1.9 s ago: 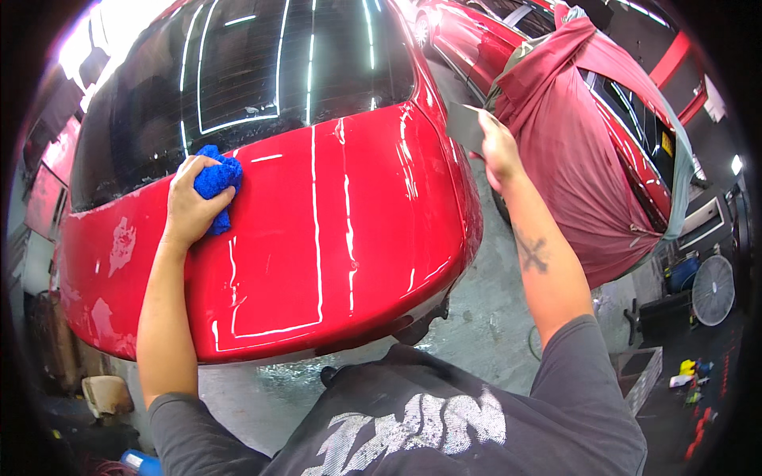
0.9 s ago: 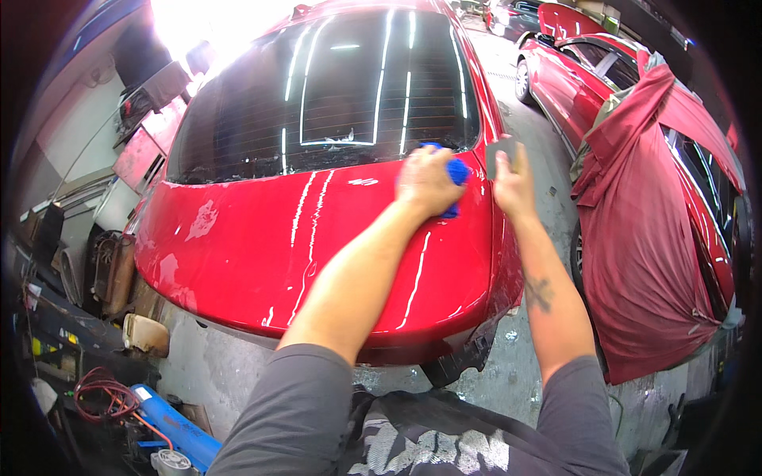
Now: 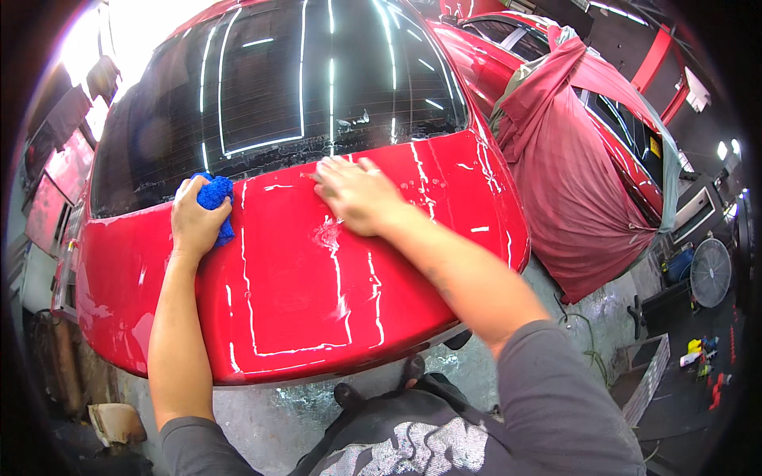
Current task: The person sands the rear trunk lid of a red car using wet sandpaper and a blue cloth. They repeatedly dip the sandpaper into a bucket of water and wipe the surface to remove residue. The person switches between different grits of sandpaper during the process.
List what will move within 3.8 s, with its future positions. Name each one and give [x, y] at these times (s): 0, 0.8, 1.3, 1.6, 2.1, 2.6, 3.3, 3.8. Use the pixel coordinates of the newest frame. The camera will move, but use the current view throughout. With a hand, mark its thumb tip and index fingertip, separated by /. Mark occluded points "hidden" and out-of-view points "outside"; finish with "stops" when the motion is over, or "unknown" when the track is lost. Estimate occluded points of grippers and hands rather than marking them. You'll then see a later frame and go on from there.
gray sandpaper piece: [326, 184] [436, 152] [422, 157] [396, 163] [326, 187] [354, 191] [314, 225] [315, 226]
right hand: [328, 188]/[333, 165] [438, 151]/[446, 142] [430, 155]/[436, 144] [403, 162]/[411, 152] [343, 188]/[351, 173] [372, 192]/[373, 178] [340, 222]/[336, 197] [338, 229]/[337, 203]

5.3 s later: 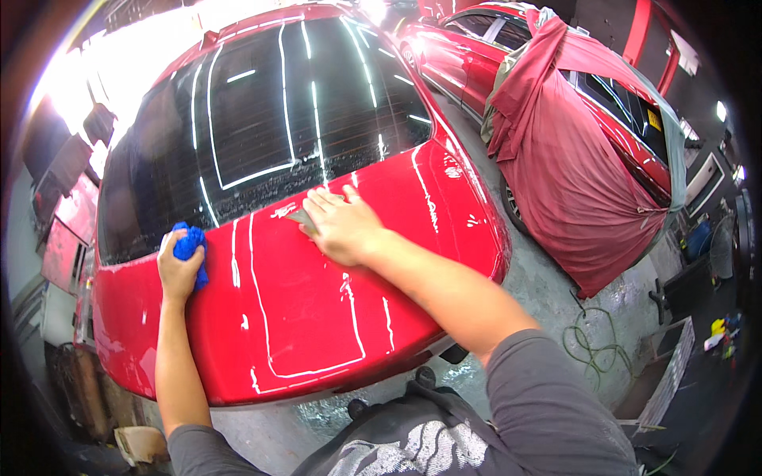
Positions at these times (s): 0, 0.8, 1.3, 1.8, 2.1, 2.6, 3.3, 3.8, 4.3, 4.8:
blue cloth: [189, 246] [391, 189] [399, 187] [286, 215] [152, 263] [155, 261] [146, 264] [145, 267] [151, 262] [144, 263]
gray sandpaper piece: [304, 218] [426, 148] [438, 160] [400, 180] [222, 242] [326, 205] [229, 242] [350, 187] [368, 195] [247, 244]
left hand: [200, 246]/[188, 234] [397, 205]/[388, 184] [412, 200]/[405, 174] [297, 221]/[283, 204] [162, 262]/[151, 256] [157, 265]/[147, 255] stops
right hand: [318, 219]/[323, 198] [429, 159]/[435, 143] [435, 162]/[431, 144] [396, 182]/[398, 162] [224, 247]/[238, 223] [308, 205]/[322, 196] [233, 243]/[242, 226] [349, 184]/[361, 170] [338, 207]/[346, 189] [248, 256]/[252, 238]

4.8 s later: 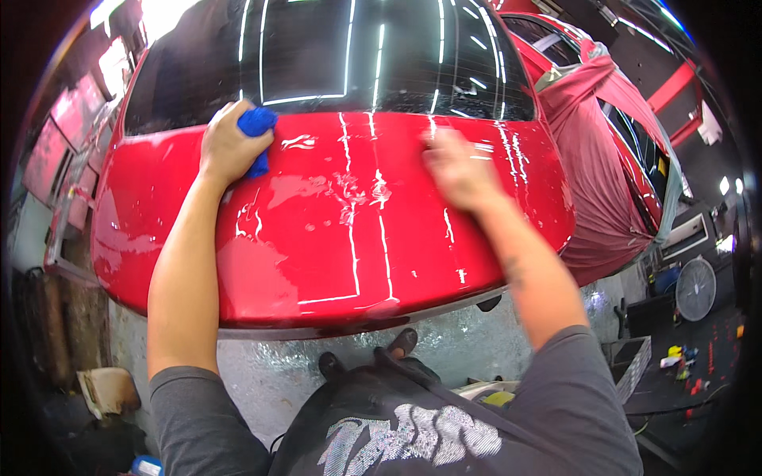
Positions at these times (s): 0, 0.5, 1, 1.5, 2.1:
gray sandpaper piece: [431, 144] [384, 157] [287, 180] [289, 162] [308, 139]
right hand: [436, 156]/[433, 141] [390, 167]/[389, 149] [314, 182]/[316, 156] [305, 174]/[309, 149] [324, 149]/[332, 128]

